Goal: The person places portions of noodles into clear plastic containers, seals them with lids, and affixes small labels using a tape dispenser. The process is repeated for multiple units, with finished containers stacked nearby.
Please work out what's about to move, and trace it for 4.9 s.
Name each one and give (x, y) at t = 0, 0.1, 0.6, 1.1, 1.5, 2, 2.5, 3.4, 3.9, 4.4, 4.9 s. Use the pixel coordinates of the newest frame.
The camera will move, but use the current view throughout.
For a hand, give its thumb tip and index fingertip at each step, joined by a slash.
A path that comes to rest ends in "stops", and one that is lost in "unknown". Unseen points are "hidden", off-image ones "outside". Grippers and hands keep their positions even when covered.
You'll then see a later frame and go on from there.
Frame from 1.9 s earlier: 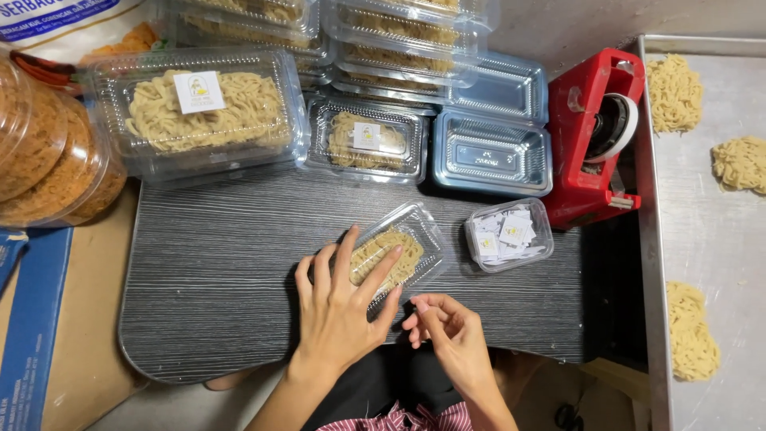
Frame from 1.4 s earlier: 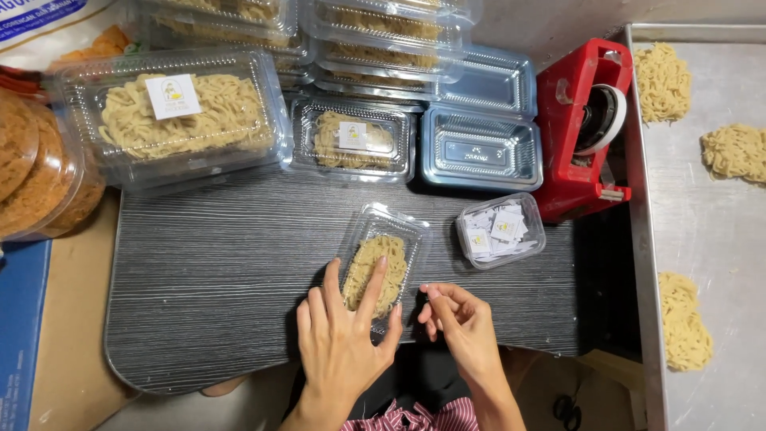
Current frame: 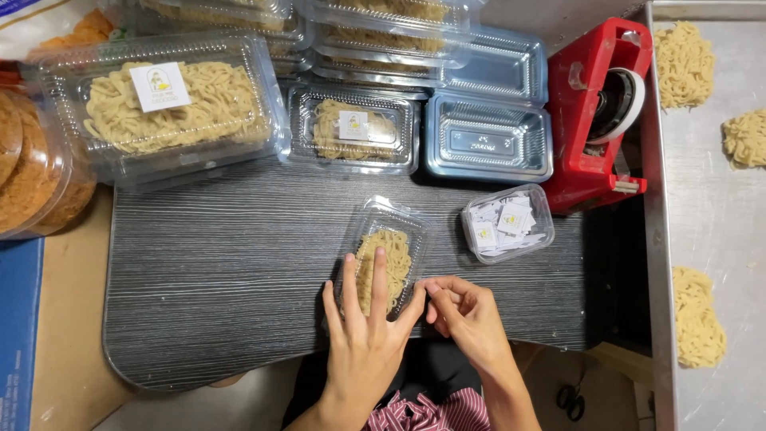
small clear plastic container of noodles: (378, 268) (379, 268) (381, 265) (379, 268) (384, 272) (405, 263) stops
left hand: (404, 304)/(424, 275) (399, 305)/(419, 284) (406, 302)/(416, 282) (404, 301)/(419, 283) (444, 335)/(412, 277) (606, 222)/(582, 202) (633, 167)/(627, 172) (618, 170)/(612, 170) (637, 174)/(625, 176) (628, 172)/(621, 176) (628, 166)/(586, 149)
right hand: (429, 285)/(415, 289) (429, 285)/(414, 289) (428, 284)/(413, 288) (431, 285)/(421, 287) (437, 268)/(426, 261) (598, 256)/(584, 250) (634, 220)/(659, 199) (636, 182)/(615, 187) (633, 190)/(618, 191) (633, 189)/(619, 192) (621, 207)/(610, 205)

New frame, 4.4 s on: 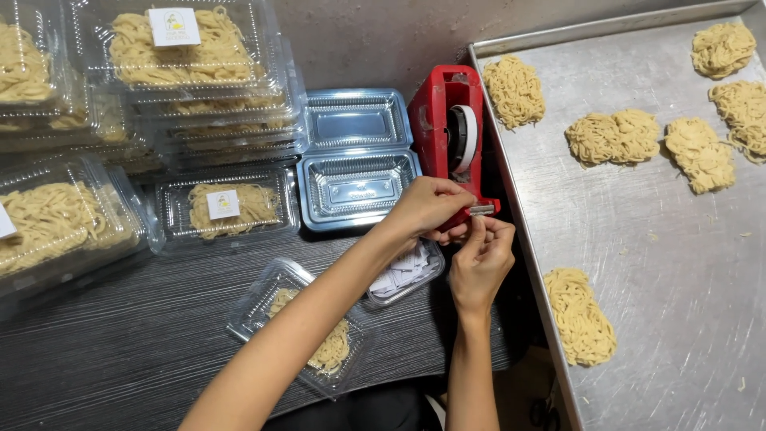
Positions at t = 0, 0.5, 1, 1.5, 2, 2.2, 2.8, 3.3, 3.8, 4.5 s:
small white label with yellow logo: hidden hidden hidden (344, 358) (258, 405) (255, 424) (254, 422) (259, 427) (261, 418) (266, 419)
left hand: (473, 202)/(474, 205) (467, 198)/(442, 185) (348, 276)/(369, 275) (346, 343)/(361, 317) (233, 403)/(239, 397) (222, 424)/(244, 411) (244, 413)/(254, 413) (251, 417)/(266, 414) (249, 417)/(224, 365) (250, 422)/(218, 373)
right hand: (481, 216)/(477, 220) (480, 233)/(474, 232) (442, 295)/(435, 293) (364, 348)/(384, 302) (292, 398)/(283, 399) (289, 398)/(278, 401) (293, 401)/(287, 381) (295, 391)/(291, 401) (286, 396)/(287, 397) (284, 387)/(309, 338)

